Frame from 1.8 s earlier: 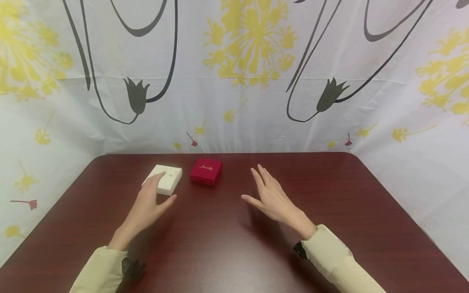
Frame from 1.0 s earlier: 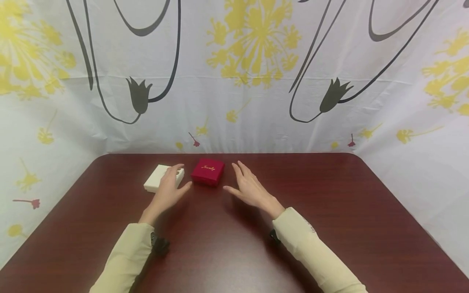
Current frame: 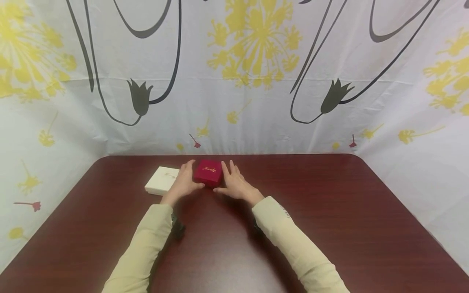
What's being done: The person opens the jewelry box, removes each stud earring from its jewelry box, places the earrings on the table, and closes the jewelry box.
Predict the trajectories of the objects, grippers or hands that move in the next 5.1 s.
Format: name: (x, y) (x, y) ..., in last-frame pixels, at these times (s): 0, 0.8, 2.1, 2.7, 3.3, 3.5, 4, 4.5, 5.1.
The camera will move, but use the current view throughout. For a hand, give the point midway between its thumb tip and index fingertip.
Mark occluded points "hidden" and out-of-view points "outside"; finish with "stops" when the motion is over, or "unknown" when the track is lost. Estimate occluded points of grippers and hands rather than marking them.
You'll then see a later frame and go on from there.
red jewelry box lid with gold lettering: (209, 170) (211, 170) (216, 178) (221, 184) (227, 192) (229, 194) (234, 200) (237, 206) (240, 210)
red jewelry box base with black insert: (208, 181) (210, 182) (216, 190) (221, 197) (228, 205) (230, 209) (234, 215) (237, 222) (240, 226)
left hand: (203, 173) (209, 176) (216, 183) (221, 188) (227, 195) (229, 197) (233, 204) (234, 208) (236, 211)
right hand: (223, 176) (219, 178) (228, 185) (232, 191) (238, 196) (239, 200) (243, 206) (248, 212) (252, 216)

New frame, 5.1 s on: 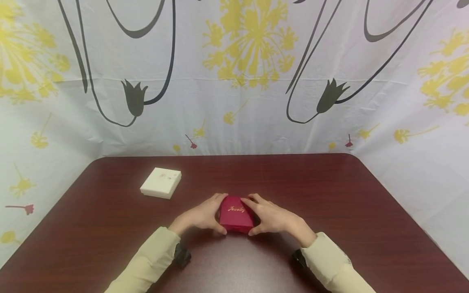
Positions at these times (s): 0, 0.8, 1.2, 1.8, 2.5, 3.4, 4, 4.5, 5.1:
right hand: (249, 217) (251, 218) (249, 220) (241, 217) (239, 217) stops

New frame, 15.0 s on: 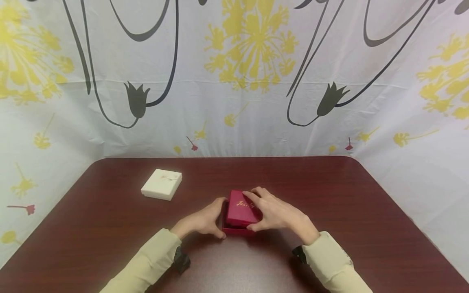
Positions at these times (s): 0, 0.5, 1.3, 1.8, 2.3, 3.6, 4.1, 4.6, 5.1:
red jewelry box lid with gold lettering: (243, 207) (252, 197) (263, 188) (263, 189) (261, 191) (255, 189) (254, 189) (258, 188) (258, 188)
red jewelry box base with black insert: (238, 229) (239, 220) stops
right hand: (250, 210) (260, 200) (272, 194) (273, 194) (270, 196) (265, 194) (260, 189) (260, 190) (258, 198)

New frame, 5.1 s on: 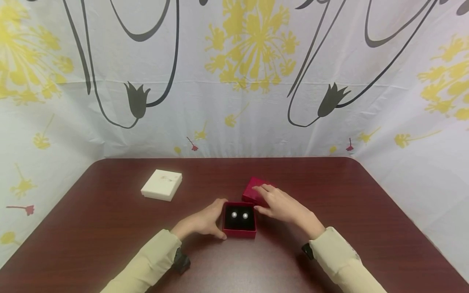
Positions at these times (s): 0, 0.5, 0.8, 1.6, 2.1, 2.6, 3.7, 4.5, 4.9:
right hand: (258, 199) (254, 208) (252, 213) (249, 217) (249, 217) (249, 217) (248, 218) (251, 215) (252, 211)

